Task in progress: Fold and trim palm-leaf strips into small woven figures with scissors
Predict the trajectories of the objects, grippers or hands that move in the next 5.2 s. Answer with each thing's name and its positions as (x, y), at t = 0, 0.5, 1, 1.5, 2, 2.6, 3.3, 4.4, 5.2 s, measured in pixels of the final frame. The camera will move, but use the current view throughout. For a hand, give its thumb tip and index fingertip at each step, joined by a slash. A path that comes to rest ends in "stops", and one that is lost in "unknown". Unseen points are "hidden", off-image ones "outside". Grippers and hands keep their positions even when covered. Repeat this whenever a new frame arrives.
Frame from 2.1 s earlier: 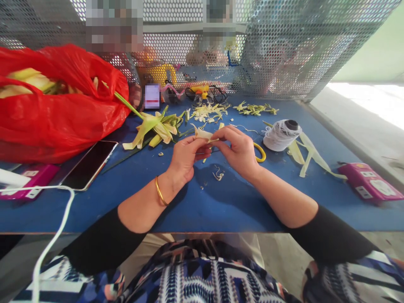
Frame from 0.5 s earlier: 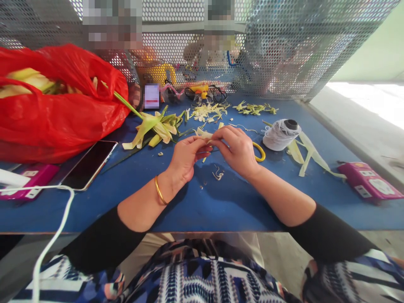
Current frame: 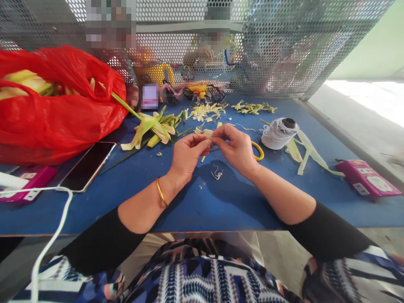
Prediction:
small pale leaf piece: (208, 136) (206, 136) (207, 137) (207, 141) (210, 143) (212, 142) (204, 109) (204, 105) (207, 111)
scissors with red and yellow handles: (258, 151) (258, 151) (258, 151) (258, 151) (258, 151) (258, 151) (236, 144) (235, 137) (234, 139)
left hand: (214, 140)/(207, 140) (212, 134)/(206, 141) (207, 142)/(206, 140) (211, 139)/(208, 141) (213, 139)/(210, 141) (216, 138)/(210, 142) (204, 110)/(201, 112) (205, 110)/(203, 108) (207, 115)/(206, 113)
right hand: (214, 139)/(214, 142) (209, 141)/(209, 144) (212, 140)/(209, 146) (210, 144)/(206, 139) (205, 139)/(211, 147) (210, 137)/(214, 146) (244, 154)/(241, 146) (223, 142)/(225, 132) (222, 141)/(221, 138)

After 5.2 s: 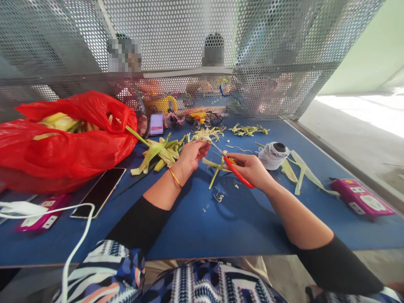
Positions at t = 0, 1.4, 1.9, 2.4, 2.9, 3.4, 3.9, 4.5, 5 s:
small pale leaf piece: (206, 139) (209, 141) (212, 135) (212, 135) (211, 138) (212, 138) (208, 130) (209, 131) (210, 134)
scissors with red and yellow handles: (232, 164) (258, 149) (244, 161) (243, 161) (242, 162) (245, 157) (242, 159) (236, 159) (235, 159)
left hand: (207, 141)/(206, 141) (210, 140)/(207, 138) (214, 140)/(211, 138) (214, 142)/(212, 139) (217, 144)/(214, 141) (213, 142)/(211, 139) (209, 133)/(208, 130) (206, 135)/(207, 130) (210, 138)/(210, 135)
right hand: (221, 167)/(220, 162) (267, 127)/(236, 142) (228, 166)/(229, 151) (229, 165)/(229, 152) (229, 168)/(228, 157) (232, 160)/(232, 151) (228, 162)/(229, 151) stops

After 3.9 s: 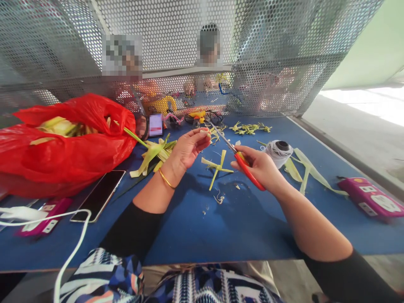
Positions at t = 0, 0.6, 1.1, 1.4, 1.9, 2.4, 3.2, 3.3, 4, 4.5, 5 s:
small pale leaf piece: (206, 130) (207, 132) (209, 134) (210, 135) (215, 139) (222, 145) (226, 148) (226, 148) (237, 168) (236, 171) (224, 161)
scissors with red and yellow handles: (241, 160) (234, 160) (234, 160) (235, 161) (239, 167) (237, 171) (239, 183) stops
spool of white thread: (279, 152) (279, 152) (279, 152) (279, 152) (279, 152) (279, 152) (279, 152) (279, 152) (279, 152) (279, 152) (270, 155)
left hand: (207, 134)/(206, 130) (205, 135)/(205, 130) (209, 138)/(208, 136) (210, 139)/(210, 134) (213, 139)/(211, 139) (222, 145)/(218, 145) (224, 147)/(223, 148) (223, 146)/(224, 147) (234, 165)/(238, 166) (232, 171)/(236, 171) (224, 161)/(225, 160)
right hand: (227, 163)/(229, 152) (225, 162)/(227, 151) (225, 162)/(227, 153) (224, 163)/(226, 159) (240, 166)/(243, 161) (241, 171)/(241, 171) (255, 161)/(249, 163) (254, 158)/(248, 159) (240, 175)/(239, 179) (254, 180)/(244, 174) (265, 156)/(266, 146)

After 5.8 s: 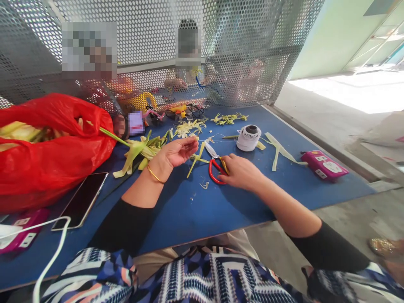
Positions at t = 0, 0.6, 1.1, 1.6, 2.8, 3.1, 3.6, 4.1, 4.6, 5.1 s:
small pale leaf piece: (196, 139) (196, 138) (200, 140) (203, 140) (199, 151) (196, 148) (199, 152) (200, 150) (200, 150) (209, 137)
scissors with red and yellow handles: (217, 164) (251, 167) (238, 156) (235, 167) (234, 173) stops
left hand: (194, 139)/(193, 138) (193, 138)/(193, 137) (197, 140)/(197, 138) (198, 140)/(201, 140) (195, 151)/(197, 150) (191, 147)/(193, 148) (198, 152)/(198, 151) (202, 149)/(197, 150) (204, 149)/(199, 150) (192, 151)/(180, 152)
right hand: (221, 172)/(222, 163) (242, 165)/(237, 170) (229, 145)/(228, 158) (236, 170)/(240, 168) (195, 163)/(196, 162) (201, 146)/(204, 156) (234, 115)/(234, 133) (197, 152)/(201, 151) (198, 152)/(203, 155) (211, 138)/(214, 142)

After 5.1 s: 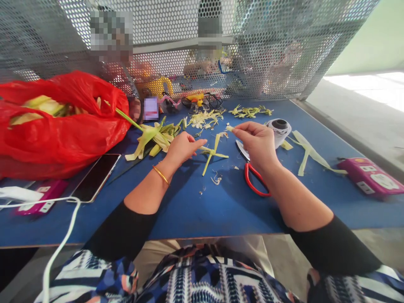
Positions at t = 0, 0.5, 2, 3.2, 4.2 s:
small pale leaf piece: (229, 128) (228, 130) (228, 131) (222, 146) hidden
cross-shaped woven leaf figure: (211, 152) (214, 152) (215, 144) (219, 146) (215, 142)
left hand: (206, 143)/(194, 143) (212, 148)/(205, 141) (217, 145)/(218, 141) (223, 145)/(223, 142) (219, 145)/(216, 142)
right hand: (231, 129)/(234, 135) (229, 131)/(232, 136) (229, 132)/(232, 136) (220, 146)/(225, 149) (215, 155)/(212, 158)

